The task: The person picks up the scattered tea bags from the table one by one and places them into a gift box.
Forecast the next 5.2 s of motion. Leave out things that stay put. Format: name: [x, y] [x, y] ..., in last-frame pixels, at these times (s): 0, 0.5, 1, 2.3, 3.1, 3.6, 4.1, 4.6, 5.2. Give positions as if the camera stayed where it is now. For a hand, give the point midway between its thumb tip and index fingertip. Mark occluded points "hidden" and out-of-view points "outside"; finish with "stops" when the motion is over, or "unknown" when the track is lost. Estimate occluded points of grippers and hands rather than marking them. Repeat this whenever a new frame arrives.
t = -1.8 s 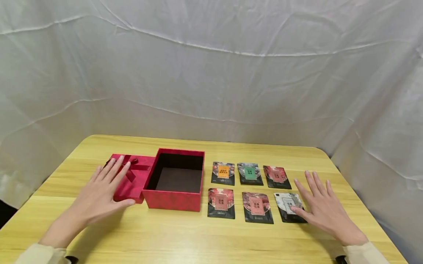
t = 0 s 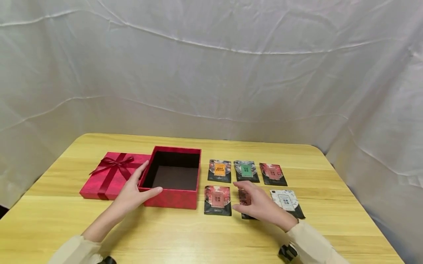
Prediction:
red and black tea bag: [217, 200] [217, 200] [217, 200] [216, 198] [219, 194] [223, 190] [224, 185] [222, 173] [210, 156]
right hand: [234, 194] [227, 195] [225, 199] [223, 197] [226, 193] [230, 189] [232, 184] [229, 173] [218, 157]

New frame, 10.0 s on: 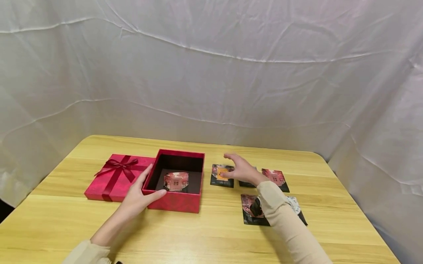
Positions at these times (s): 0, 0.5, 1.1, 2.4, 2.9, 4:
orange-label tea bag: [222, 175] [222, 175] [222, 174] [220, 167] [217, 173] [209, 169]
right hand: [223, 164] [226, 170] [226, 174] [225, 169] [222, 175] [214, 170]

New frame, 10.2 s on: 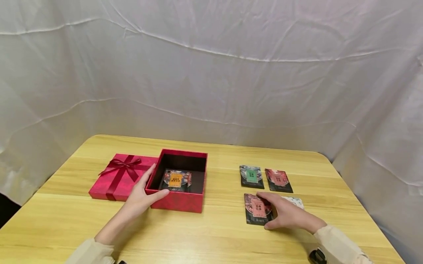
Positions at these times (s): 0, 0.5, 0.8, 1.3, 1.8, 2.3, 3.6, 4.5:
pink-label tea bag: [258, 209] [253, 206] [252, 204] [250, 202] [248, 197] [240, 188] [225, 178] [212, 169]
right hand: [261, 208] [255, 206] [254, 205] [254, 202] [251, 197] [244, 188] [229, 178] [216, 170]

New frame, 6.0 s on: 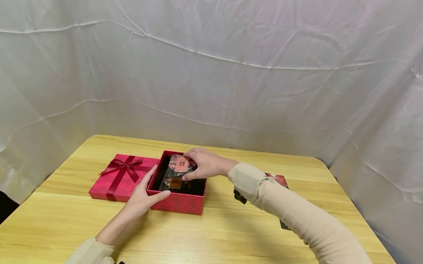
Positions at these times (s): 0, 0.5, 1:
pink-label tea bag: [180, 166] [178, 170] [181, 182]

